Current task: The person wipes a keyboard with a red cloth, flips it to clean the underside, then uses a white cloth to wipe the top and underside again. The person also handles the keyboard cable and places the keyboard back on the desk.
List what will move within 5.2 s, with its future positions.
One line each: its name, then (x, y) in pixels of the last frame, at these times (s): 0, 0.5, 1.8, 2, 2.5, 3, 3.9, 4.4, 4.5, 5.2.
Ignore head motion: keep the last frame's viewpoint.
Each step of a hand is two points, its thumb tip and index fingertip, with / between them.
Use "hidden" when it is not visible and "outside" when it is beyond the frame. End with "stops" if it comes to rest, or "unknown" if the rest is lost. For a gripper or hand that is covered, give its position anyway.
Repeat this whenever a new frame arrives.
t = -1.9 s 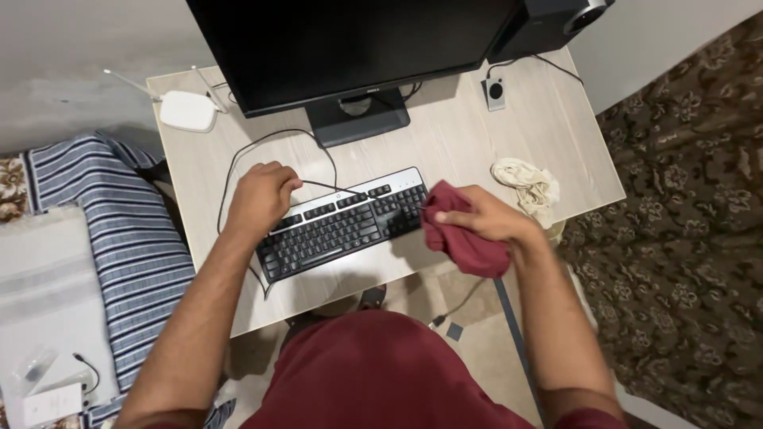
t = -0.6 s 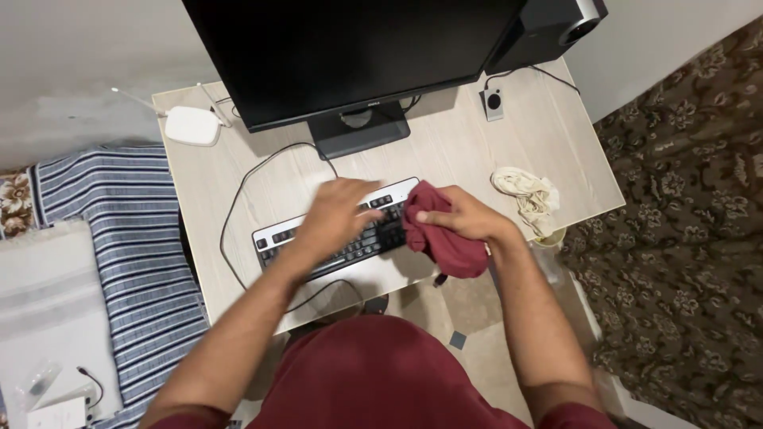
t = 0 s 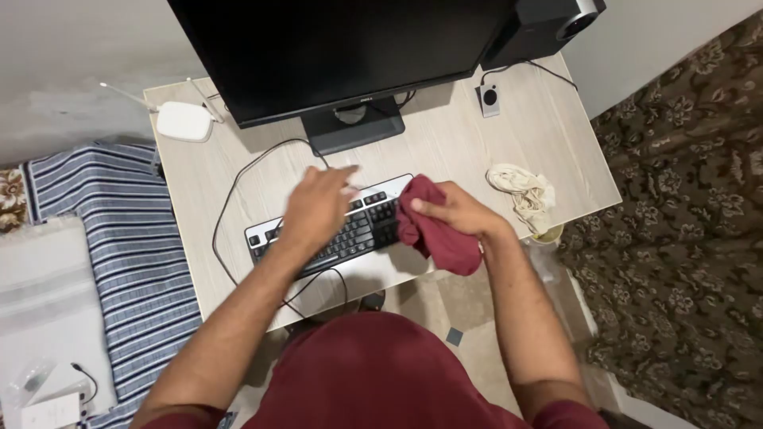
red cloth: (435, 230) (437, 207) (465, 233) (535, 215) (574, 180) (574, 167) stops
white cloth: (523, 193) (523, 193) (523, 193) (523, 193) (523, 193) (532, 192) (481, 204) (402, 216) (385, 223) (459, 226)
black keyboard cable: (221, 217) (219, 223) (219, 238) (215, 232) (205, 231) (202, 232) (210, 252) stops
left hand: (357, 195)/(357, 186) (375, 191)/(381, 186) (396, 238)/(399, 235) (395, 225)/(399, 211) (408, 206)/(413, 183) (402, 215)/(408, 194) (427, 182)/(431, 186) (291, 221)/(294, 225) (309, 227)/(308, 231) (410, 235)/(413, 224)
right hand: (400, 208)/(412, 218) (452, 158)/(434, 171) (485, 200)/(487, 209) (548, 196)/(571, 201) (581, 176)/(604, 162) (520, 221)/(527, 213) (555, 132)/(559, 123) (490, 159)/(490, 155) (490, 143)/(472, 155) (535, 109)/(500, 135)

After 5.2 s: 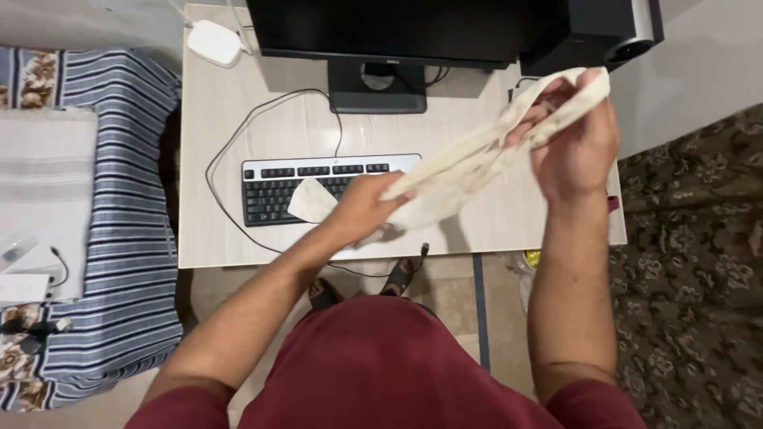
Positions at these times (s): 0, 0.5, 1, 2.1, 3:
white cloth: (459, 173) (404, 209) (369, 208) (303, 192) (311, 182)
left hand: (410, 195)/(416, 186) (423, 225)/(420, 218) (348, 208)/(339, 208) (316, 196)/(268, 179) (311, 193)/(264, 177)
right hand: (572, 78)/(528, 98) (401, 239)/(398, 201) (391, 179)/(362, 184) (256, 161)/(245, 158) (315, 156)/(299, 151)

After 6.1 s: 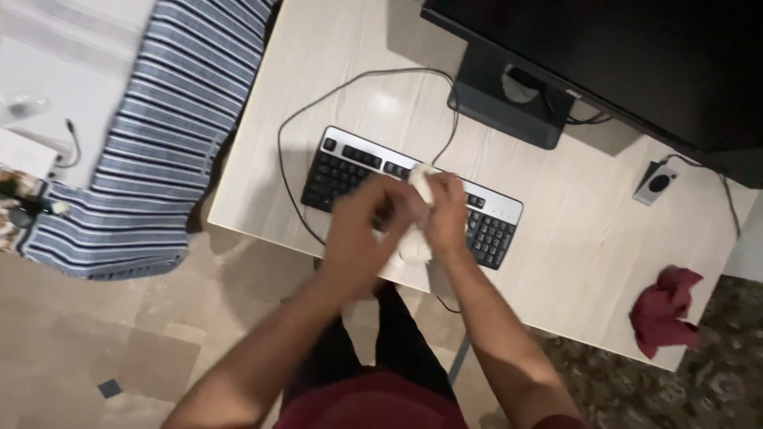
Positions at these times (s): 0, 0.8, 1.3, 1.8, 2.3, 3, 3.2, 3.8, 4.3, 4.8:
black and silver keyboard: (411, 198) (424, 195) (427, 194) (424, 197) (426, 199) (424, 199) (426, 199) (425, 197) (423, 194) (418, 182)
white cloth: (417, 226) (448, 228) (436, 230) (455, 244) (447, 248) (461, 255) (439, 245) (442, 240) (435, 232) (417, 199)
left hand: (429, 240)/(412, 224) (398, 200)/(382, 154) (399, 201)/(386, 156) (399, 204)/(390, 159) (399, 204)/(389, 158) (398, 201)/(388, 158) (396, 200)/(388, 158) (396, 198)/(387, 155) (397, 197)/(386, 153) (371, 202)/(317, 150)
right hand: (425, 186)/(426, 178) (466, 192)/(462, 178) (453, 187)/(457, 177) (510, 224)/(518, 226) (493, 229)/(501, 226) (520, 240)/(530, 234) (455, 220)/(464, 205) (465, 222)/(468, 204) (454, 216)/(455, 188) (419, 195)/(421, 167)

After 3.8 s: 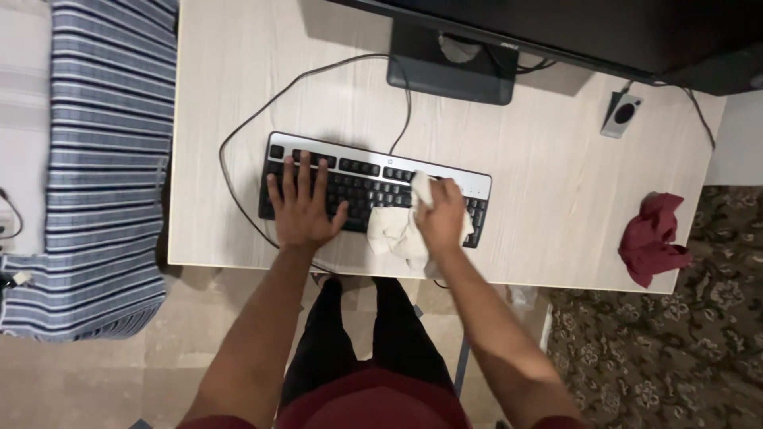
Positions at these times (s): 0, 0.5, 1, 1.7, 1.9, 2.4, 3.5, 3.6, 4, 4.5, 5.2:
black and silver keyboard: (374, 191) (371, 189) (363, 178) (358, 176) (357, 176) (356, 177) (367, 179) stops
white cloth: (405, 226) (396, 221) (369, 194) (356, 178) (354, 180) (356, 188) (380, 178) (365, 169) (383, 192) (384, 195) (403, 204)
left hand: (346, 200)/(324, 160) (346, 198)/(322, 158) (323, 210)/(252, 173) (311, 213)/(247, 173) (308, 206)/(249, 175) (281, 195)/(245, 175) (313, 209)/(257, 174) (315, 211)/(257, 174) (314, 211)/(256, 176) (309, 208)/(262, 173) (327, 220)/(312, 166)
right hand: (422, 203)/(421, 185) (410, 199)/(404, 173) (370, 189)/(363, 162) (301, 179)/(289, 164) (279, 163)/(272, 144) (280, 197)/(267, 172) (324, 186)/(318, 168) (342, 168)/(338, 148) (337, 213)/(341, 192) (335, 222)/(332, 202) (353, 218)/(352, 202)

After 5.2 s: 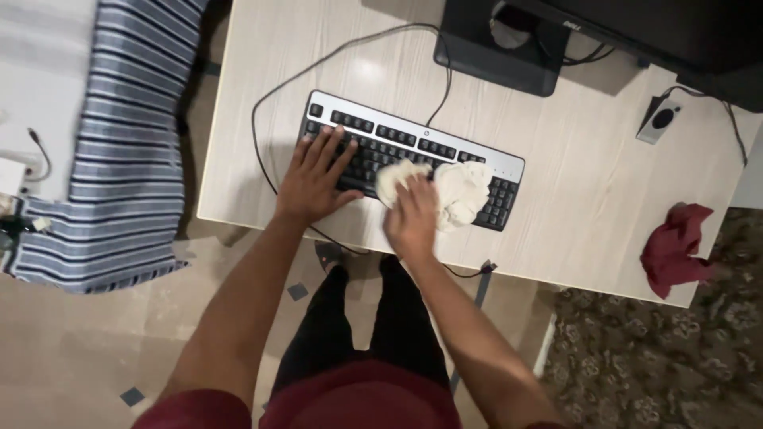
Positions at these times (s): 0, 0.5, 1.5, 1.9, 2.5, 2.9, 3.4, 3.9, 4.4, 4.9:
black and silver keyboard: (410, 160) (411, 161) (418, 161) (414, 158) (414, 161) (415, 162) (415, 160) (415, 153) stops
white cloth: (444, 192) (463, 194) (470, 237) (475, 225) (468, 238) (464, 231) (462, 223) (468, 218) (479, 187) (487, 222)
left hand: (368, 198)/(360, 143) (368, 198)/(357, 142) (373, 197)/(362, 142) (371, 195)/(359, 141) (371, 196)/(359, 142) (370, 196)/(357, 143) (371, 197)/(359, 142) (371, 192)/(358, 140) (396, 189)/(381, 136) (468, 197)/(475, 152)
right hand: (391, 201)/(392, 184) (425, 201)/(423, 182) (443, 213)/(452, 204) (446, 179)/(452, 173) (440, 205)/(446, 197) (450, 195)/(455, 188) (467, 200)/(477, 195) (474, 193)/(477, 187) (478, 161)/(486, 144) (512, 154)/(519, 143)

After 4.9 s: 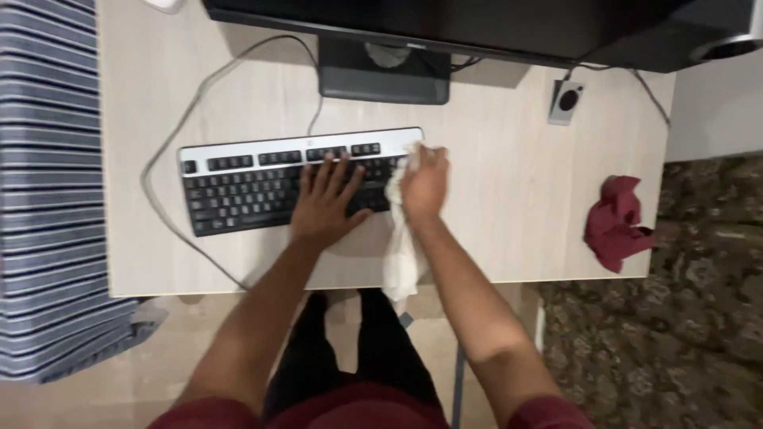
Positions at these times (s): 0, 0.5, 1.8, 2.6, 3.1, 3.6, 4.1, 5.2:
black and silver keyboard: (304, 180) (305, 183) (301, 169) (294, 167) (296, 167) (314, 167) (322, 200) (330, 169)
white cloth: (402, 232) (406, 224) (387, 236) (326, 261) (230, 253) (384, 249) (423, 251) (409, 173)
left hand: (372, 214)/(364, 170) (374, 212)/(362, 169) (264, 213)/(225, 189) (219, 218)/(190, 203) (216, 220)/(194, 200) (214, 195)/(191, 190) (186, 210)/(194, 197) (215, 171)/(215, 167)
right hand: (408, 162)/(413, 150) (403, 149)/(413, 135) (377, 207)/(380, 195) (281, 213)/(306, 202) (227, 237)/(237, 213) (415, 185)/(436, 170) (457, 205)/(453, 196) (374, 135)/(380, 121)

